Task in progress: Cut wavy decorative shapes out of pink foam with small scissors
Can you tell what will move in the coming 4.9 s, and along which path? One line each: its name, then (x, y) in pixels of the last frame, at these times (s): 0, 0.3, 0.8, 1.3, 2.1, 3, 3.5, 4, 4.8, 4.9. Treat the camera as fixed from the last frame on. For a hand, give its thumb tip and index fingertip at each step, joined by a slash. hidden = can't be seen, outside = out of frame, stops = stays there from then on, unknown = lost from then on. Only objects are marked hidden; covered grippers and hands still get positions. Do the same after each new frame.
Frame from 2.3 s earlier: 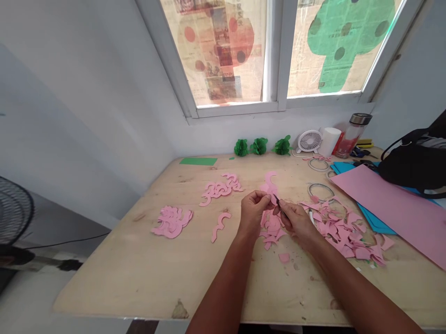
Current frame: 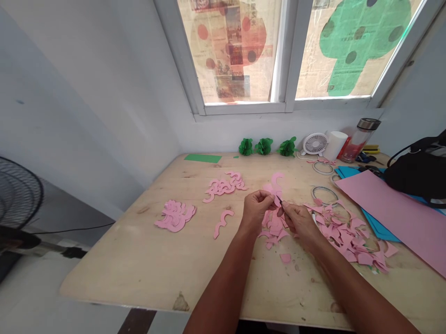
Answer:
small black scissors: (282, 206) (282, 206) (283, 205) (282, 204) (285, 202) (285, 202) (284, 203) (300, 198) (298, 199) (297, 200)
right hand: (282, 203)/(279, 216) (282, 202)/(280, 216) (283, 202)/(281, 216) (284, 202)/(281, 216) (285, 201)/(282, 216) (287, 201)/(282, 215) (287, 202)/(280, 214) (290, 200)/(288, 200) (287, 203)/(288, 209) (287, 203)/(288, 209)

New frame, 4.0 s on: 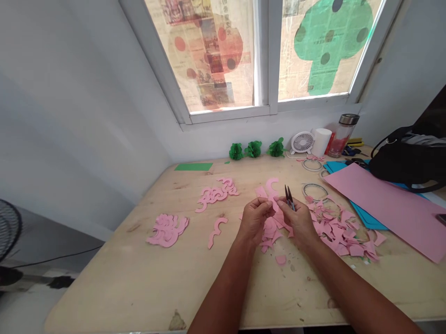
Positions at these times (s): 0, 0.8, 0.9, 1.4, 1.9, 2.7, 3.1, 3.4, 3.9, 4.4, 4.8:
small black scissors: (289, 198) (287, 199) (287, 199) (292, 199) (299, 196) (300, 198) (308, 228) (317, 243) (330, 245) (330, 249) (328, 248)
wavy pink foam cutout: (271, 194) (264, 197) (263, 197) (246, 201) (220, 229) (225, 228) (226, 237) stops
left hand: (273, 203)/(270, 206) (263, 198)/(261, 201) (262, 197)/(259, 201) (253, 199)/(250, 203) (212, 230)/(213, 230) (230, 244)/(232, 241) (269, 250)/(270, 241) (269, 248)/(272, 248) (287, 259)/(281, 238) (283, 249)/(283, 249) (278, 245)/(284, 246)
right hand: (279, 201)/(278, 200) (277, 204)/(279, 210) (278, 204)/(280, 209) (284, 200)/(283, 206) (292, 196)/(291, 198) (289, 202)/(287, 203) (299, 235)/(297, 238) (309, 252)/(306, 252) (320, 253)/(314, 250) (320, 254)/(316, 257) (318, 253)/(313, 253)

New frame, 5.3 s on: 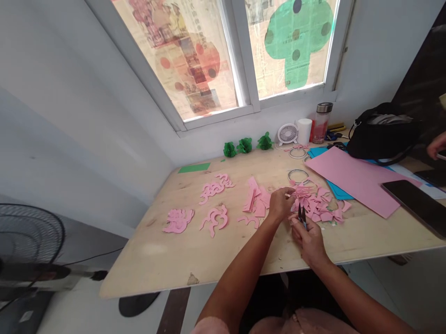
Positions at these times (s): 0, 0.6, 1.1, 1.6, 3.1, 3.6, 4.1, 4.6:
small black scissors: (302, 218) (303, 217) (299, 214) hidden (267, 189) stops
rectangular pink foam strip: (251, 196) (254, 189) (249, 196) (262, 206) (249, 182) (251, 179) stops
left hand: (294, 197)/(296, 193) (263, 195)/(264, 191) (241, 203)/(242, 206) (262, 218)/(267, 217) (253, 181)/(253, 186) (258, 178)/(259, 183) stops

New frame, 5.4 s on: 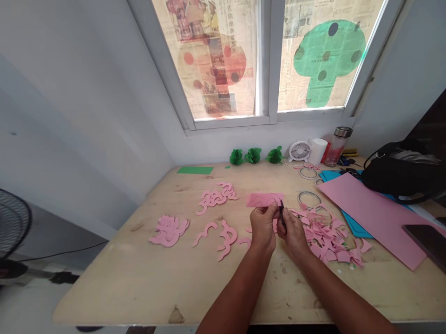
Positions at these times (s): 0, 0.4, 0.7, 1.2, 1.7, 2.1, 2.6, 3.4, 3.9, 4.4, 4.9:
right hand: (285, 209)/(284, 230) (285, 210)/(284, 229) (284, 210)/(283, 227) (283, 212)/(279, 225) (283, 212)/(278, 223) (283, 212)/(281, 226) (284, 211)/(283, 227) (281, 213)/(276, 224) stops

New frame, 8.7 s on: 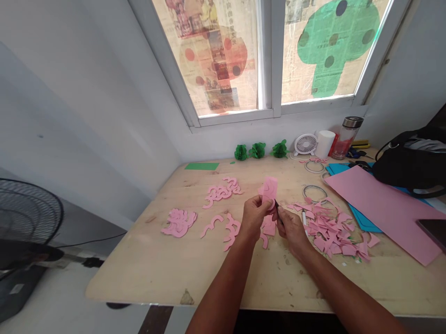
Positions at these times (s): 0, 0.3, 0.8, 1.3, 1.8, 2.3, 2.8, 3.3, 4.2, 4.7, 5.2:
rectangular pink foam strip: (269, 192) (270, 192) (271, 192) (270, 193) (271, 195) (270, 196) (269, 196) (269, 196) (267, 199) (271, 202) (271, 198)

